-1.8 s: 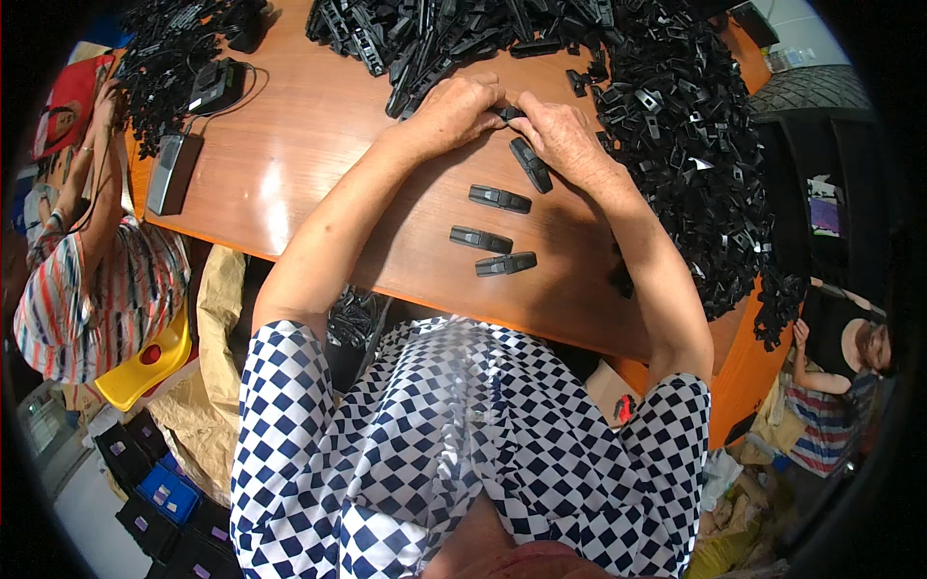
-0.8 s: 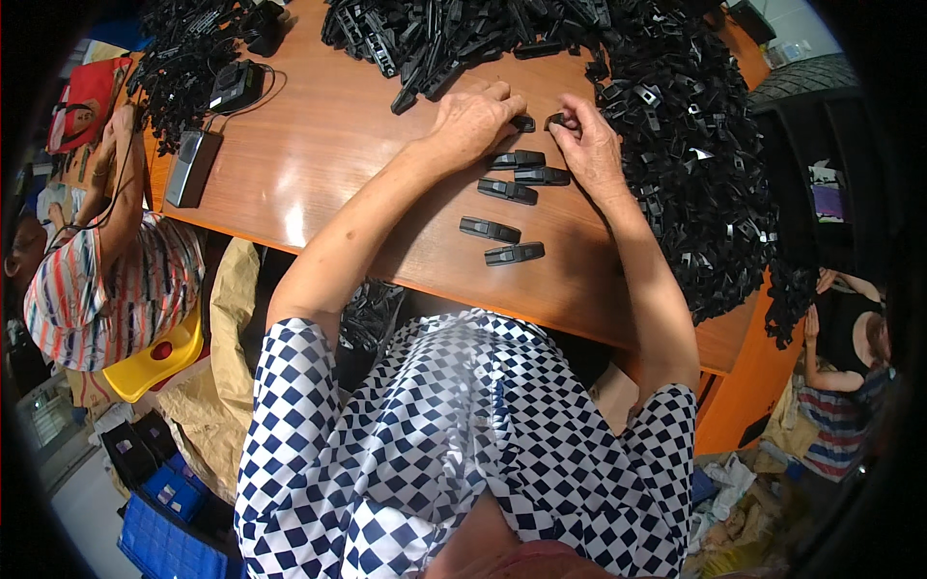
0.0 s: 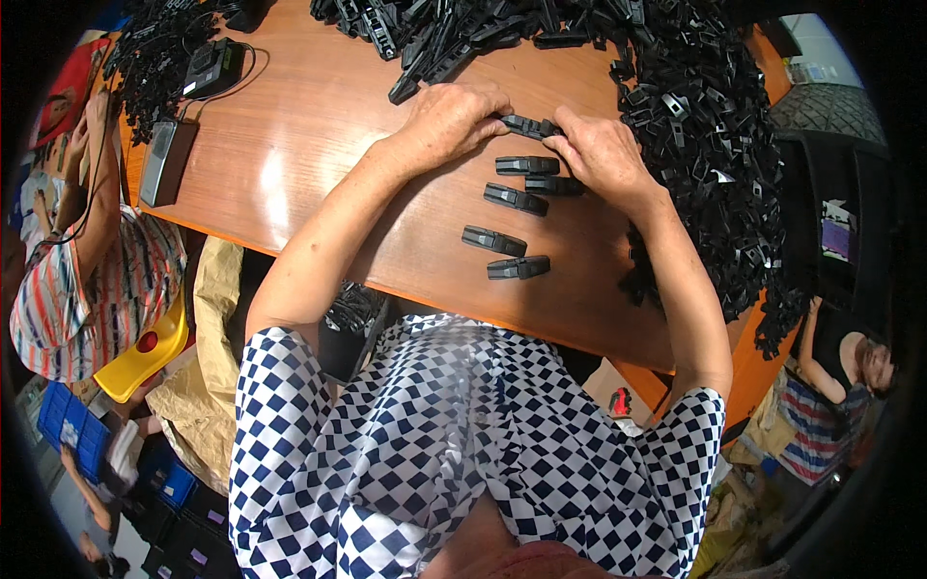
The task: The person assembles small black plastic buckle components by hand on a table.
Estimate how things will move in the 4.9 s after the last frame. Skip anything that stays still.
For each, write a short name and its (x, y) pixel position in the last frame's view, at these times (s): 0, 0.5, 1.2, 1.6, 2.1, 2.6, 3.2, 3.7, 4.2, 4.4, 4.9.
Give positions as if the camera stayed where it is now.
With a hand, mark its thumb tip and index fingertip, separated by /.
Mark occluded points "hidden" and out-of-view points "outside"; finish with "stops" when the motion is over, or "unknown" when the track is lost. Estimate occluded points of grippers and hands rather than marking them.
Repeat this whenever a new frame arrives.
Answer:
black plastic buckle: (527, 127) (516, 152) hidden hidden hidden hidden hidden hidden hidden hidden hidden
small black clip: hidden hidden hidden hidden hidden hidden hidden (548, 216) (543, 230) (541, 223) (554, 241)
left hand: (505, 129)/(501, 116) (497, 163)/(494, 134) (369, 295)/(349, 276) (452, 107)/(442, 65) (507, 55)/(509, 15) (466, 128)/(479, 96) (486, 156)/(500, 135) (529, 132)/(542, 115) (486, 198)/(480, 191) (465, 203)/(467, 193) (454, 240)/(454, 226)
right hand: (550, 139)/(563, 131) (550, 165)/(557, 149) (336, 244)/(326, 211) (581, 81)/(586, 49) (610, 45)/(611, 24) (541, 104)/(521, 79) (575, 159)/(572, 135) (556, 210)/(549, 195) (575, 233)/(551, 216) (560, 234)/(547, 215) (562, 248)/(563, 237)

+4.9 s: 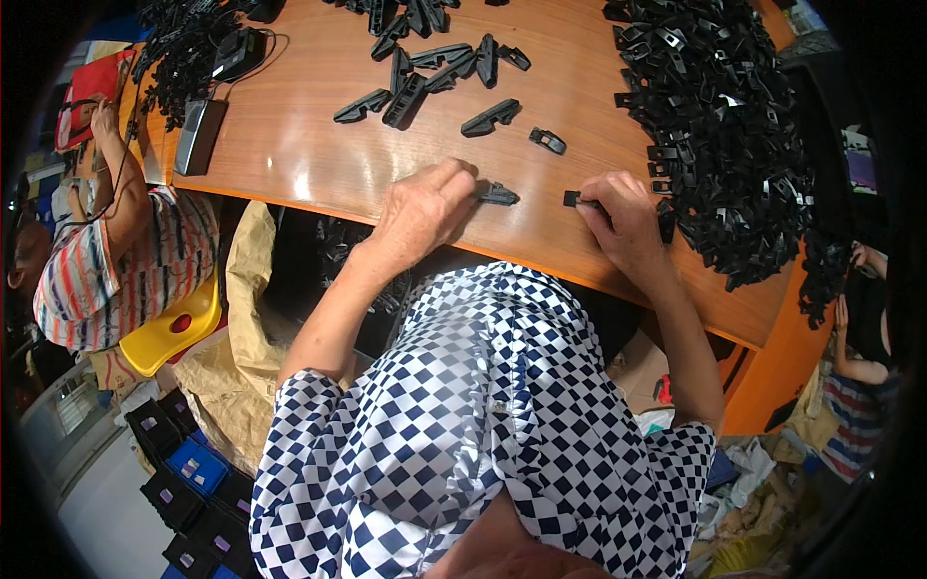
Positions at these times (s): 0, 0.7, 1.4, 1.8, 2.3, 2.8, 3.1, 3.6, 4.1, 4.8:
black plastic buckle: (491, 117) (491, 117) (491, 117) (502, 112) (505, 156) (516, 160) (514, 168) (496, 180) stops
black plastic buckle: (487, 61) (487, 61) (487, 61) (487, 61) (487, 61) (487, 61) (487, 61) (505, 57) (526, 119) (521, 133)
small black clip: (577, 198) (550, 204) (523, 214) hidden hidden hidden hidden hidden hidden hidden
small black clip: (547, 140) (547, 140) (547, 140) (544, 138) (569, 154) (547, 167) hidden hidden hidden hidden
small black clip: (514, 56) (514, 56) (514, 56) (514, 56) (514, 56) (514, 56) (514, 56) hidden hidden (561, 119)
left hand: (470, 202)/(468, 187) (479, 215)/(474, 195) (494, 225)/(486, 203) (492, 128)/(497, 99) (483, 160)/(484, 137) (493, 168)/(492, 152) (500, 180)/(500, 165) (503, 78)/(493, 57) (505, 141)/(520, 106) (498, 148)/(496, 126)
right hand: (586, 206)/(585, 193) (545, 219)/(554, 199) (516, 224)/(532, 214) (557, 150)/(547, 129) (566, 161)/(580, 151) (546, 183)/(560, 171) (535, 190)/(543, 177) (523, 69)/(516, 51) (559, 102)/(581, 105) (561, 136)/(574, 125)

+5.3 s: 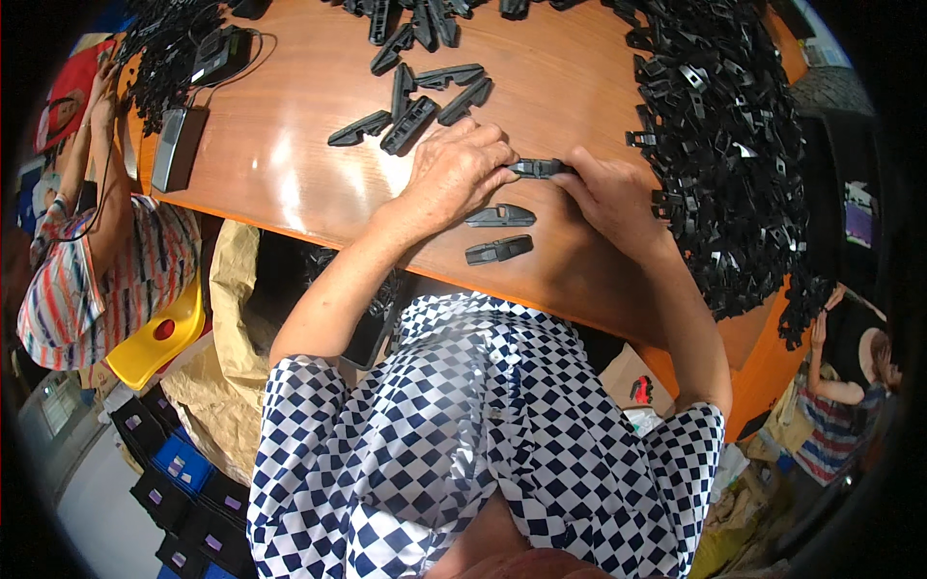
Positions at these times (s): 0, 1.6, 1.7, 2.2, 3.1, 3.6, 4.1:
black plastic buckle: (465, 101) (535, 136) (538, 137) (523, 134) (528, 162) stops
black plastic buckle: (449, 75) (449, 75) (449, 75) (449, 75) (515, 83) (528, 116) (533, 122)
small black clip: hidden (569, 142) (582, 135) (543, 138) hidden hidden hidden
small black clip: hidden hidden hidden hidden (629, 95) (561, 125) (574, 127)
left hand: (509, 177)/(509, 160) (501, 135)/(500, 118) (503, 135)/(503, 121) (506, 145)/(503, 133) (514, 71)/(517, 43) (510, 114)/(507, 94) (513, 125)/(511, 109)
right hand: (556, 180)/(571, 174) (579, 149)/(583, 128) (582, 145)/(590, 134) (545, 150)/(560, 146) (634, 136)/(632, 126) (569, 124)/(564, 116) (577, 138)/(587, 129)

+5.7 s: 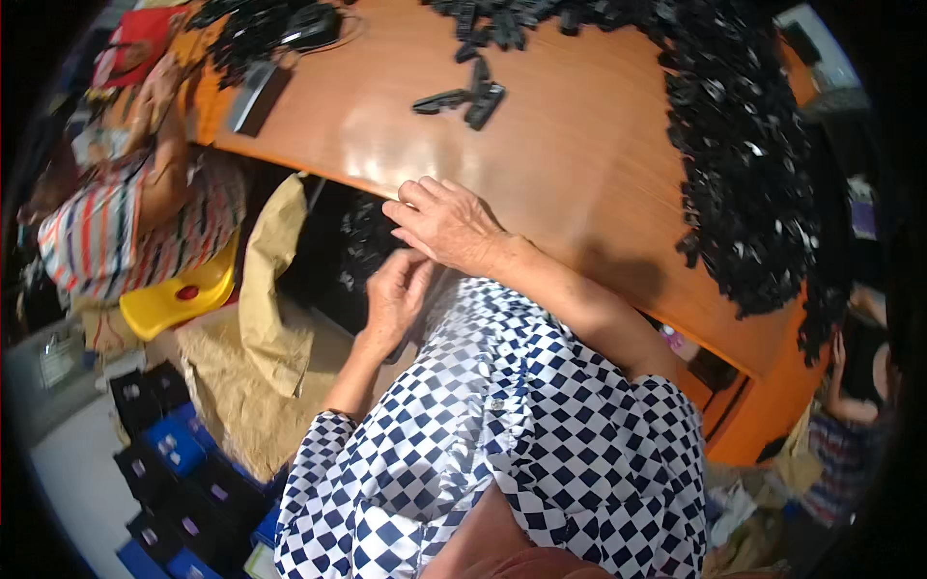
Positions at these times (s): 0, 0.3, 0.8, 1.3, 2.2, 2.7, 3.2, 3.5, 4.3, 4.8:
black plastic buckle: (485, 104) (473, 102) (492, 165) (486, 169) (532, 204) (519, 194) stops
black plastic buckle: (440, 101) (440, 101) (440, 101) (440, 101) (440, 101) (469, 126) (491, 145) (551, 159) (545, 169) (542, 171)
small black clip: hidden hidden hidden (601, 217) (559, 216) hidden hidden hidden hidden hidden
small black clip: hidden hidden hidden hidden hidden hidden hidden (577, 200) (571, 181) hidden
left hand: (430, 265)/(427, 254) (450, 136)/(455, 108) (468, 142)/(474, 141) (439, 171)/(464, 149) (517, 209)/(514, 189) (494, 186)/(495, 158) (468, 155)/(473, 135) (524, 157)/(535, 141) (520, 177)/(518, 159) (513, 174)/(512, 157)
right hand: (404, 234)/(401, 213) (635, 236)/(634, 216) (658, 233)/(650, 220) (606, 229)/(605, 211) (560, 233)/(576, 222) (551, 227)/(547, 202) (663, 240)/(661, 239) (577, 207)/(576, 198) (576, 193)/(588, 184) (576, 189)/(583, 183)

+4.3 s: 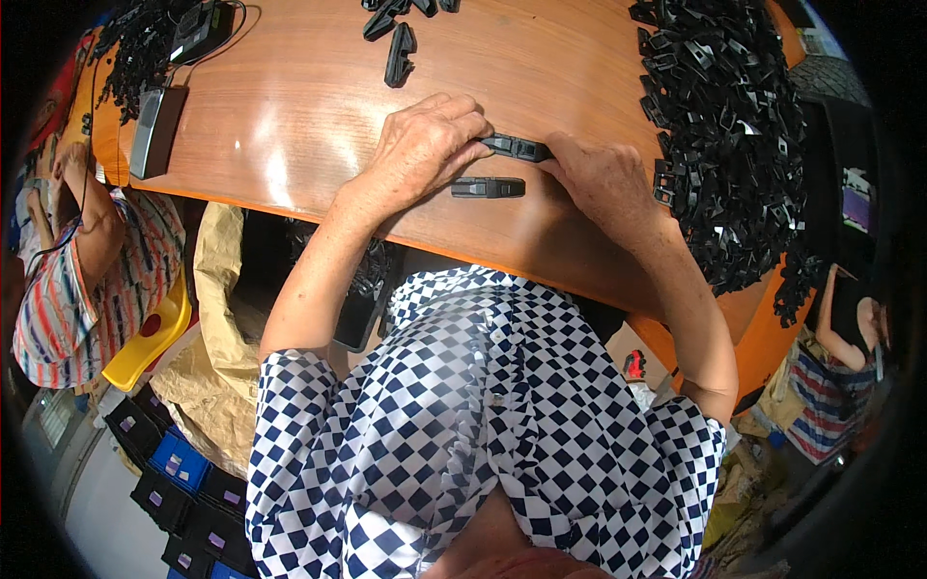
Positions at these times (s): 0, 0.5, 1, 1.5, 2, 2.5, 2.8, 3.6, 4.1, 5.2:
black plastic buckle: (516, 148) (512, 149) (484, 157) stops
black plastic buckle: (400, 55) (400, 55) (430, 59) (453, 63) (451, 74) (532, 112) (530, 126) (520, 129) (521, 143) (521, 143)
black plastic buckle: hidden hidden hidden hidden hidden hidden hidden hidden (376, 13) (523, 105)
small black clip: hidden hidden hidden hidden hidden (595, 167) (569, 128) hidden hidden hidden
left hand: (484, 150)/(482, 131) (477, 148)/(475, 129) (360, 61)/(364, 49) (434, 57)/(427, 54) (414, 72)/(418, 58) (488, 107)/(499, 89) (495, 121)/(500, 102) (499, 132)/(500, 113) (383, 22)/(373, 4) (503, 106)/(504, 88)
right hand: (548, 165)/(561, 156) (548, 161)/(556, 155) (624, 177)/(624, 169) (613, 147)/(617, 142) (611, 143)/(614, 132) (596, 180)/(601, 167) (565, 142)/(577, 132) (545, 134)/(560, 126) (630, 87)/(629, 76) (583, 127)/(600, 117)

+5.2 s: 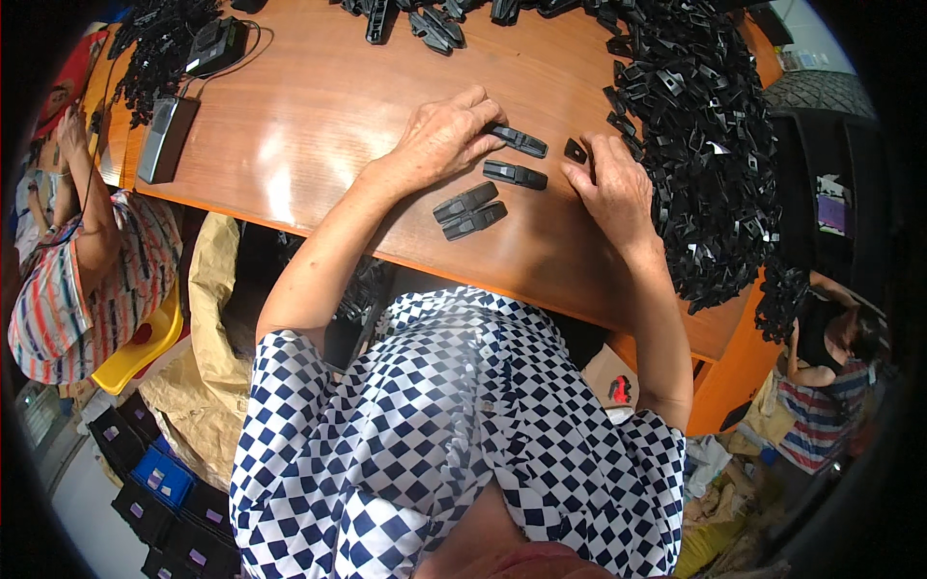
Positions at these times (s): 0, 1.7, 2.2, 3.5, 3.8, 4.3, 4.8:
black plastic buckle: hidden (489, 95) (528, 103) (529, 133) stops
black plastic buckle: hidden (437, 25) (437, 25) (449, 41) (497, 57) (528, 107) (527, 112)
small black clip: hidden hidden hidden hidden (561, 100) (587, 112) (564, 111)
left hand: (498, 141)/(499, 123) (477, 86)/(461, 78) (496, 96)/(509, 83) (438, 41)/(444, 24) (503, 84)/(494, 68) (512, 105)/(524, 90) (510, 111)/(508, 93)
right hand: (571, 161)/(588, 151) (569, 131)/(567, 116) (563, 121)/(579, 118) (601, 104)/(600, 95) (567, 96)/(569, 91) (570, 118)/(600, 104) (562, 118)/(581, 115)

